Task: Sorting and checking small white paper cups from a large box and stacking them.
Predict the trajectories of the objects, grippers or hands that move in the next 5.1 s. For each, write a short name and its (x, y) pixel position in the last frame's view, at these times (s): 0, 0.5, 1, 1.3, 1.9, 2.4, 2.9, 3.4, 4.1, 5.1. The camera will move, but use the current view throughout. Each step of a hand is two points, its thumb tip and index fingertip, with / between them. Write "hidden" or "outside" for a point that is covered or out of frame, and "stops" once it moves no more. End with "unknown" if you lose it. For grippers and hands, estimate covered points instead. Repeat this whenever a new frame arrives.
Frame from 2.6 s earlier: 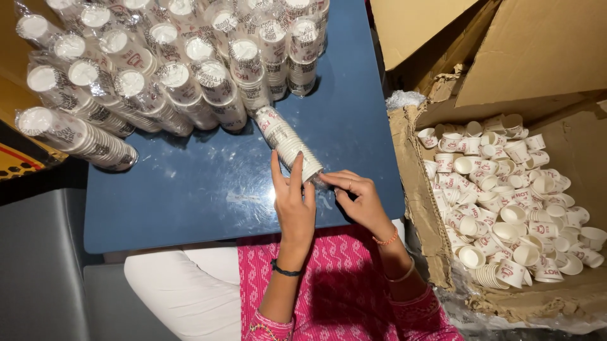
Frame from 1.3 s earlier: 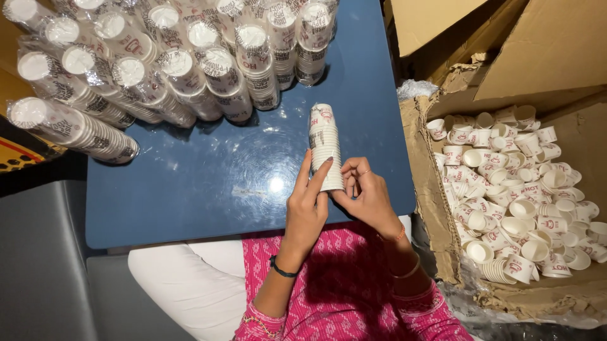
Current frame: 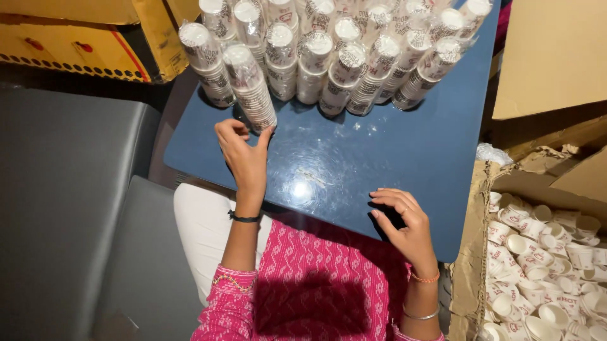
plastic-wrapped sleeve of paper cups: (250, 89) (261, 90) (250, 80) (237, 85) stops
handful of white paper cups: hidden hidden hidden hidden hidden hidden hidden (471, 228) outside (421, 205)
left hand: (272, 127)/(242, 124) (262, 128)/(257, 135) (281, 131)/(270, 111) (285, 132)/(272, 109) (398, 215)/(415, 197) (408, 210)/(413, 196) (403, 206)/(410, 195) (407, 208)/(414, 197) (414, 214)/(417, 202) (386, 208)/(377, 180)
right hand: (374, 211)/(376, 202) (375, 210)/(374, 201) (375, 208)/(376, 200) (379, 207)/(378, 200) (402, 234)/(408, 216) (515, 252)/(521, 223) (459, 221)/(456, 208) (464, 250)/(470, 222) (583, 298)/(596, 275) (425, 225)/(415, 191)

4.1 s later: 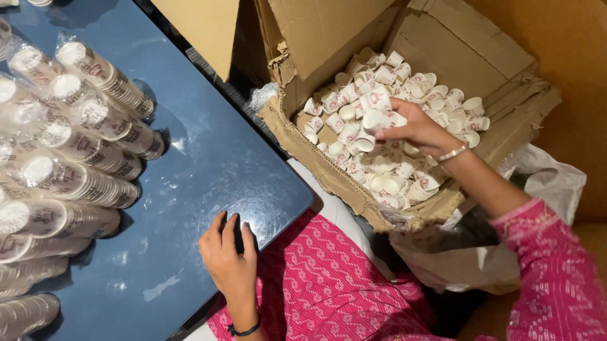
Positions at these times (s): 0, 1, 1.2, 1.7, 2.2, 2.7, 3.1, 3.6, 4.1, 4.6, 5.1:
handful of white paper cups: (379, 110) (234, 221) (237, 217) (235, 217) (235, 219) (237, 215) (233, 225) (254, 260) (241, 235) (238, 253) (239, 225)
upside-down stack of paper cups: hidden (177, 272) (181, 272) (184, 269) (166, 275) (166, 275) (187, 268) (190, 256) (191, 259) (186, 251) (186, 251)
left hand: (245, 225)/(235, 217) (220, 254)/(187, 248) (225, 255)/(193, 253) (228, 255)/(194, 253) (223, 265)/(180, 269) (209, 265)/(167, 274) (220, 250)/(184, 248) (230, 272)/(196, 261) (213, 258)/(192, 251) (249, 265)/(217, 251) (211, 253)/(171, 256)
right hand: (378, 136)/(372, 111) (246, 236)/(226, 212) (246, 237)/(229, 209) (243, 238)/(227, 209) (229, 246)/(231, 218) (231, 242)/(233, 215) (237, 243)/(227, 221) (265, 260)/(233, 260) (245, 227)/(228, 224) (246, 259)/(225, 239) (249, 225)/(232, 210)

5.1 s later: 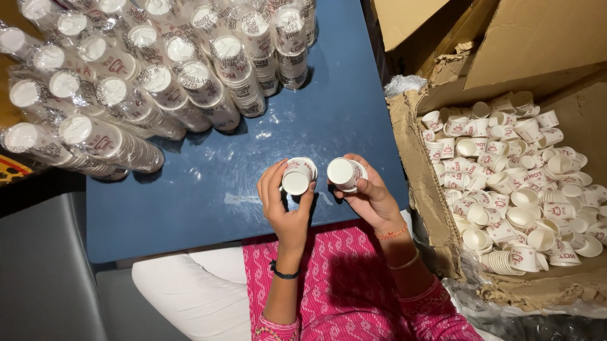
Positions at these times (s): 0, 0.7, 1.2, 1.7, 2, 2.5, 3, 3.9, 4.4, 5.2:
handful of white paper cups: (346, 174) (339, 190) (345, 168) (343, 173) (338, 184) (351, 171) (343, 185) (361, 156) (318, 153) hidden
upside-down stack of paper cups: (303, 169) (303, 169) (303, 169) (306, 172) (307, 165) (307, 165) (307, 165) (310, 160) (306, 163) (309, 151)
left hand: (315, 183)/(287, 164) (339, 213)/(315, 184) (320, 176)/(296, 158) (320, 179)/(297, 164) (338, 205)/(314, 171) (316, 176)/(290, 161) (346, 223)/(310, 171) (325, 167)/(297, 144) (322, 172)/(292, 141) (326, 159)/(304, 138)
right hand: (360, 180)/(344, 159) (343, 207)/(331, 174) (355, 178)/(343, 152) (353, 183)/(343, 156) (350, 195)/(340, 162) (364, 179)/(349, 154) (357, 193)/(341, 164) (368, 165)/(351, 146) (310, 169)/(323, 139) (460, 151)/(462, 123)

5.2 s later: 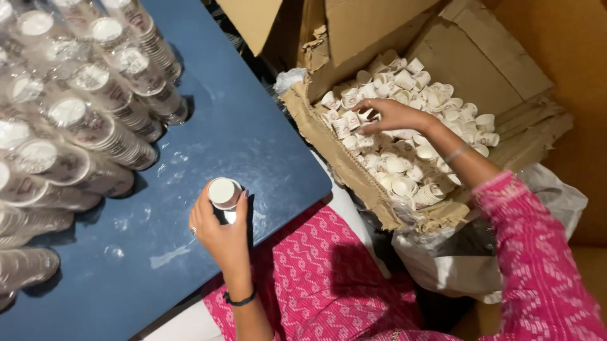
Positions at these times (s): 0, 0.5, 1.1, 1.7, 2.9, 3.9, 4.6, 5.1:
upside-down stack of paper cups: (225, 194) (227, 197) (228, 195) (230, 196) (233, 208) (233, 208) (228, 206) (219, 209)
handful of white paper cups: hidden hidden (342, 119) (345, 115) (297, 203) (289, 183) (293, 184) (294, 195)
left hand: (245, 195)/(213, 185) (247, 197)/(219, 188) (250, 196)/(221, 186) (249, 198)/(221, 188) (270, 234)/(256, 229) (275, 209)/(230, 192) (244, 212)/(205, 202) (278, 216)/(258, 205)
right hand: (362, 134)/(354, 110) (358, 135)/(344, 123) (352, 142)/(341, 132) (350, 131)/(352, 123) (328, 189)/(302, 188) (317, 176)/(292, 168) (319, 179)/(291, 170) (321, 195)/(291, 186)

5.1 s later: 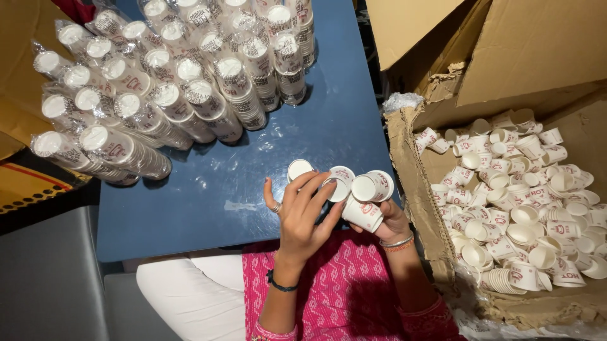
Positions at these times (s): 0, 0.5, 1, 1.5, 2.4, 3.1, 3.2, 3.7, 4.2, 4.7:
handful of white paper cups: (361, 194) (367, 193) (371, 200) (370, 195) (367, 205) (369, 205) (371, 209) (377, 220) (363, 203) (348, 199)
left hand: (343, 202)/(333, 184) (310, 184)/(298, 170) (362, 201)/(360, 178) (316, 193)/(299, 174) (354, 210)/(342, 186) (354, 218)/(324, 193) (366, 221)/(349, 196) (315, 187)/(298, 171) (373, 228)/(360, 197) (341, 199)/(316, 159)
right hand: (387, 206)/(363, 186) (388, 192)/(361, 174) (387, 193)/(362, 184) (388, 179)/(357, 177) (378, 185)/(355, 184) (379, 183)/(352, 186) (380, 188)/(355, 188) (378, 181)/(359, 191) (367, 182)/(355, 177) (365, 188)/(353, 175)

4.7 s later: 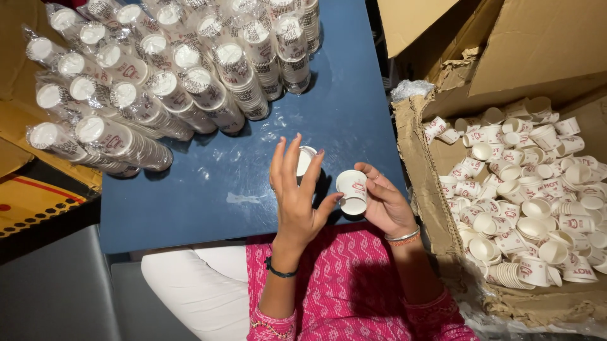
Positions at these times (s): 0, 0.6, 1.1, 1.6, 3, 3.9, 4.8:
handful of white paper cups: (352, 191) (358, 192) (357, 193) (358, 197) (375, 168) (307, 136) hidden
left hand: (344, 195)/(318, 152) (356, 212)/(349, 193) (338, 212)/(304, 197) (353, 224)/(295, 178) (275, 256)/(247, 230) outside/(205, 331) unknown
right hand: (370, 181)/(357, 167) (373, 193)/(365, 171) (374, 193)/(367, 171) (376, 196)/(371, 176) (393, 168)/(371, 149) (303, 151)/(311, 115) (510, 232)/(496, 165)

